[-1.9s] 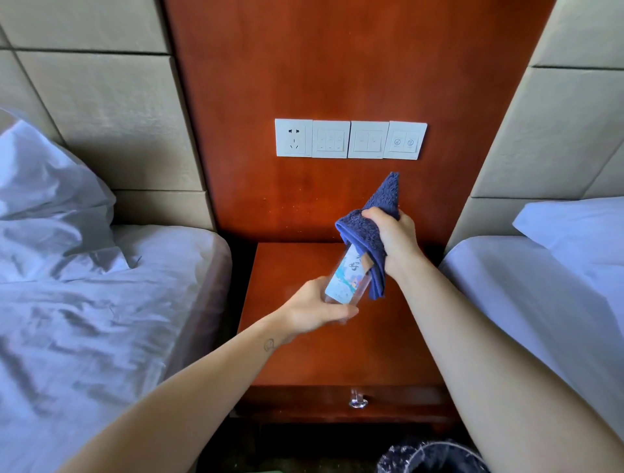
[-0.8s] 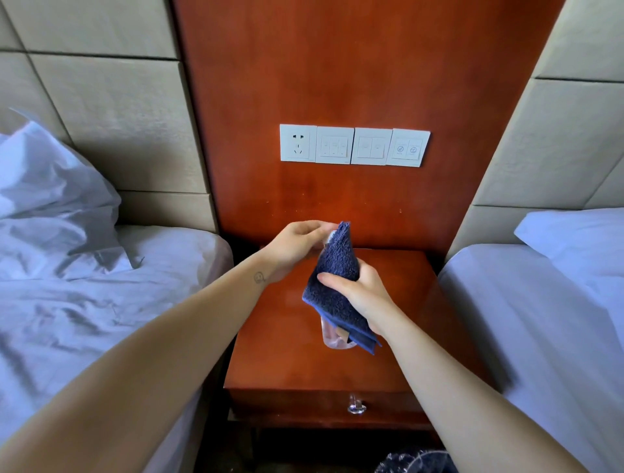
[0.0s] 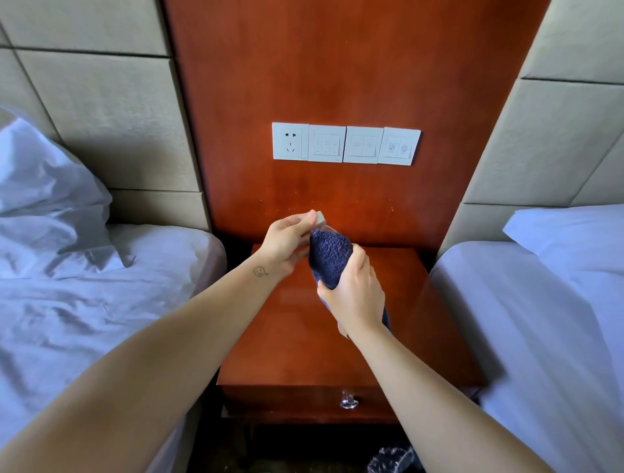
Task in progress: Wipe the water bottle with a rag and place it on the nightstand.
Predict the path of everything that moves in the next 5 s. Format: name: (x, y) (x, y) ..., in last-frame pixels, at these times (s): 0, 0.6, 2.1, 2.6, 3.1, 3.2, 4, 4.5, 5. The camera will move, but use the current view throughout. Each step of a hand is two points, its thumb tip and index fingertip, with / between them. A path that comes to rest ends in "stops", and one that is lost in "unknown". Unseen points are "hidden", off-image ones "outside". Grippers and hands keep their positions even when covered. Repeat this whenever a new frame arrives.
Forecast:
clear water bottle with white cap: (336, 273) (318, 244) (297, 242) (290, 268) (304, 302) (304, 303) (298, 285) (307, 287) (299, 278)
blue rag: (335, 268) (330, 293) (313, 292) (340, 316) (319, 294) (317, 299) (323, 330) (319, 323) (315, 319)
left hand: (318, 213)/(323, 219) (312, 181)/(324, 201) (289, 214)/(279, 209) (278, 232)/(275, 236) (320, 239)/(306, 245) (323, 243)/(303, 245) (313, 232)/(301, 244) (327, 248)/(323, 263) (305, 238)/(305, 246)
right hand: (317, 279)/(351, 249) (310, 285)/(312, 273) (296, 310)/(330, 253) (323, 304)/(322, 297) (312, 254)/(298, 257) (301, 268)/(292, 280) (300, 322)/(288, 316) (297, 317)/(308, 306) (289, 318)/(300, 307)

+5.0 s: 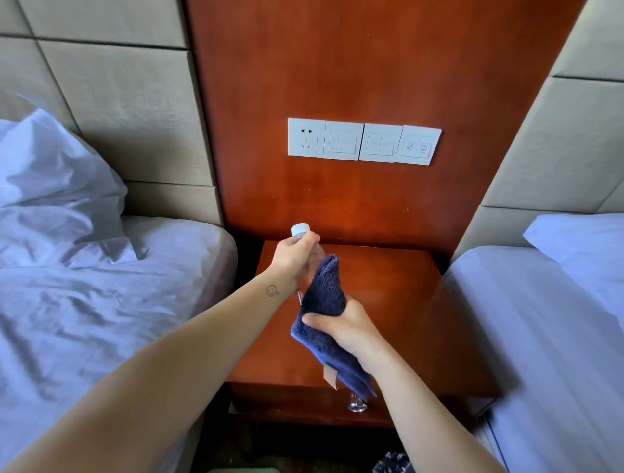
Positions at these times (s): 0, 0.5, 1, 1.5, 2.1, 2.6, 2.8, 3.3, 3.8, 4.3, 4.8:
clear water bottle with white cap: (311, 278) (330, 324) (332, 297) (341, 313) (321, 235) (361, 231) (359, 226) (356, 220) stops
blue rag: (326, 320) (342, 297) (367, 280) (385, 288) (356, 340) stops
left hand: (318, 237)/(318, 246) (325, 247)/(352, 274) (342, 333)/(329, 326) (337, 343)/(326, 317) (338, 273)/(329, 264) (368, 261)/(352, 242) (365, 254)/(348, 237) (356, 241)/(344, 230) (356, 238)/(343, 228) (347, 246)/(327, 224) (328, 266)/(314, 237)
right hand: (300, 319)/(311, 308) (322, 275)/(328, 275) (357, 259)/(364, 260) (390, 261)/(393, 275) (345, 261)/(353, 249) (356, 221)/(367, 220) (355, 219)/(367, 217) (353, 219)/(367, 210) (354, 215)/(367, 208) (358, 226)/(373, 220) (347, 256)/(359, 244)

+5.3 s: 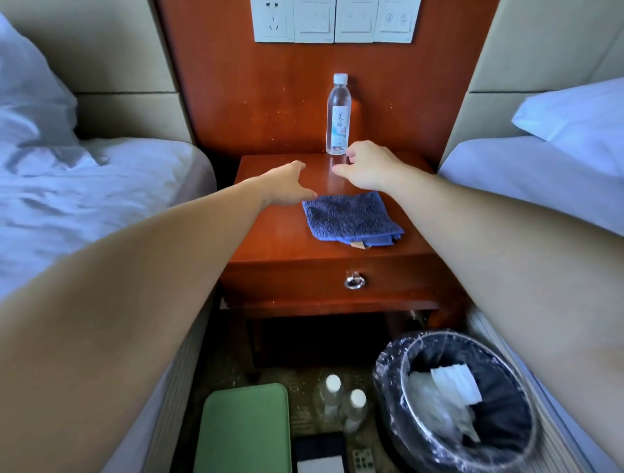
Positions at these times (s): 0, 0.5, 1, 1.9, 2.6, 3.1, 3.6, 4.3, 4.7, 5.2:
clear water bottle with white cap: (331, 400) (331, 400) (331, 400) (331, 400) (329, 401) (318, 397) (316, 403) (327, 434) (314, 334) (300, 204)
left hand: (317, 193)/(301, 161) (326, 274)/(309, 229) (328, 366)/(310, 314) (318, 420)/(305, 384) (330, 418)/(321, 388) (319, 416)/(307, 385) (315, 426)/(299, 384) outside/(322, 419) (323, 374)/(311, 340) (311, 227)/(297, 219)
right hand: (332, 164)/(345, 150) (338, 246)/(353, 227) (356, 333)/(348, 310) (344, 395)/(336, 395) (330, 393)/(328, 378) (315, 390)/(315, 374) (306, 400)/(313, 383) (316, 384)/(327, 354) (301, 274)/(326, 239) (291, 135)/(295, 155)

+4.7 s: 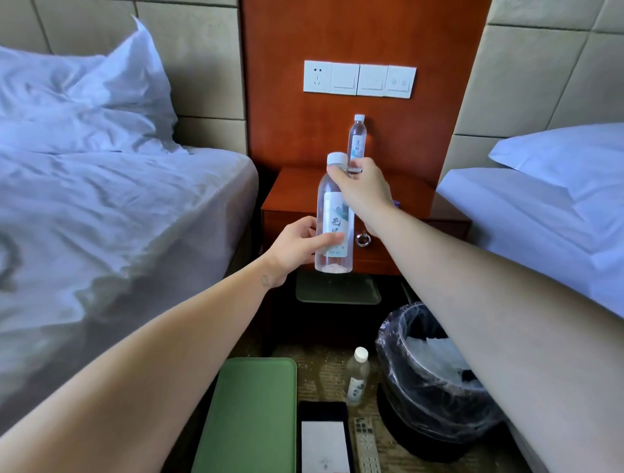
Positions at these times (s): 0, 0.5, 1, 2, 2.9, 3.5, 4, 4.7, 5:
clear water bottle with white cap: (335, 216) (331, 150) (323, 127) (320, 133) (354, 143) (357, 121) (359, 147) (356, 117) (360, 130)
blue rag: (358, 195) (358, 195) (358, 195) (365, 168) (348, 130) (352, 129) (364, 149) (360, 126) (363, 130)
left hand: (341, 233)/(332, 229) (337, 170)/(326, 174) (331, 136)/(329, 144) (334, 147)/(322, 149) (354, 162)/(348, 150) (365, 128)/(370, 140) (368, 162)/(353, 154) (366, 145)/(358, 152) (360, 159)/(351, 140)
right hand: (333, 164)/(347, 160) (329, 117)/(329, 136) (320, 108)/(321, 128) (378, 135)/(374, 141) (359, 108)/(365, 118) (362, 110)/(367, 110) (367, 127)/(379, 127) (353, 105)/(363, 114) (364, 110)/(382, 113)

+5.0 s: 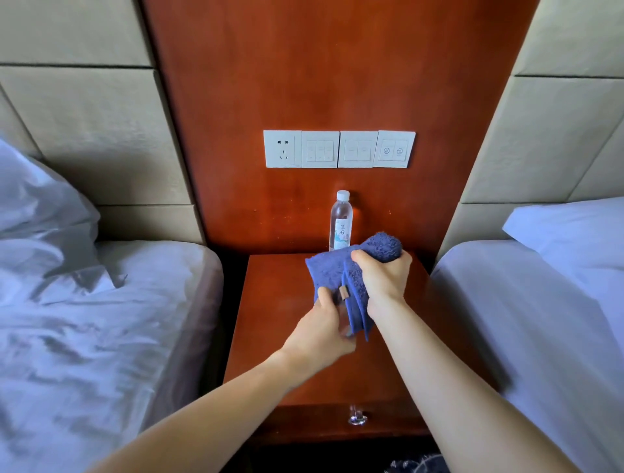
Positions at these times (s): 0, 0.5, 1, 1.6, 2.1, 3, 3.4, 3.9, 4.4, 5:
clear water bottle with white cap: (348, 302) (361, 311) (363, 307) (343, 284) (329, 281) (312, 302) (316, 317) (302, 329) (305, 322) (317, 310)
blue rag: (351, 273) (367, 279) (363, 295) (343, 282) (344, 329) (329, 362) (315, 436) (325, 399) (335, 383) (323, 380)
left hand: (350, 336)/(336, 311) (367, 349)/(351, 323) (329, 289)/(335, 292) (341, 238)/(347, 243) (312, 236)/(323, 249) (319, 283)/(305, 290) (327, 290)/(329, 301) (305, 289)/(313, 314) (306, 279)/(312, 298) (321, 281)/(309, 287)
right hand: (352, 253)/(377, 245) (370, 257)/(372, 264) (347, 276)/(357, 271) (323, 282)/(357, 266) (321, 317)/(334, 304) (315, 363)/(344, 328) (317, 385)/(318, 374) (310, 398)/(319, 334) (335, 340)/(328, 319) (312, 381)/(342, 339)

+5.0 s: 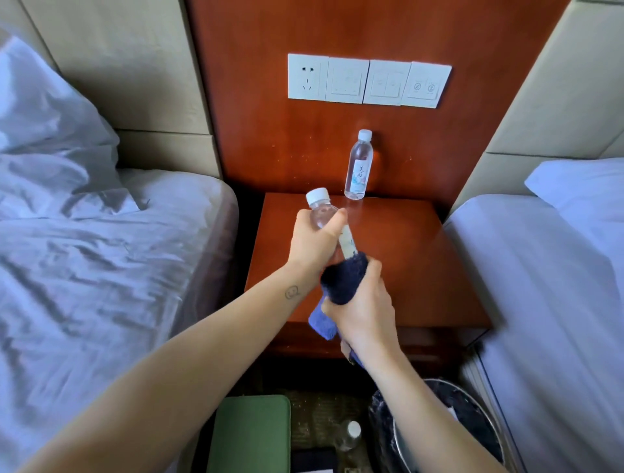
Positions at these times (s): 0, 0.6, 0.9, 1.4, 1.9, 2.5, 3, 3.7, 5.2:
clear water bottle with white cap: (335, 237) (333, 243) (326, 249) (345, 255) (382, 251) (373, 258) (366, 260) (340, 232) (380, 167)
blue rag: (341, 288) (350, 311) (372, 311) (349, 292) (379, 264) (385, 251) (397, 241) (394, 294) (359, 292)
left hand: (342, 209)/(329, 216) (326, 202)/(339, 220) (310, 199)/(324, 224) (344, 217)/(357, 240) (359, 248)/(361, 236) (358, 261)/(354, 270) (344, 247)/(356, 277) (318, 237)/(335, 251) (374, 216)/(371, 191)
right hand: (327, 296)/(358, 263) (339, 302)/(352, 262) (384, 292)/(372, 273) (326, 294)/(369, 238) (372, 231)/(382, 231) (389, 222)/(395, 223) (407, 216)/(411, 214) (394, 254)/(401, 260) (374, 178)/(385, 164)

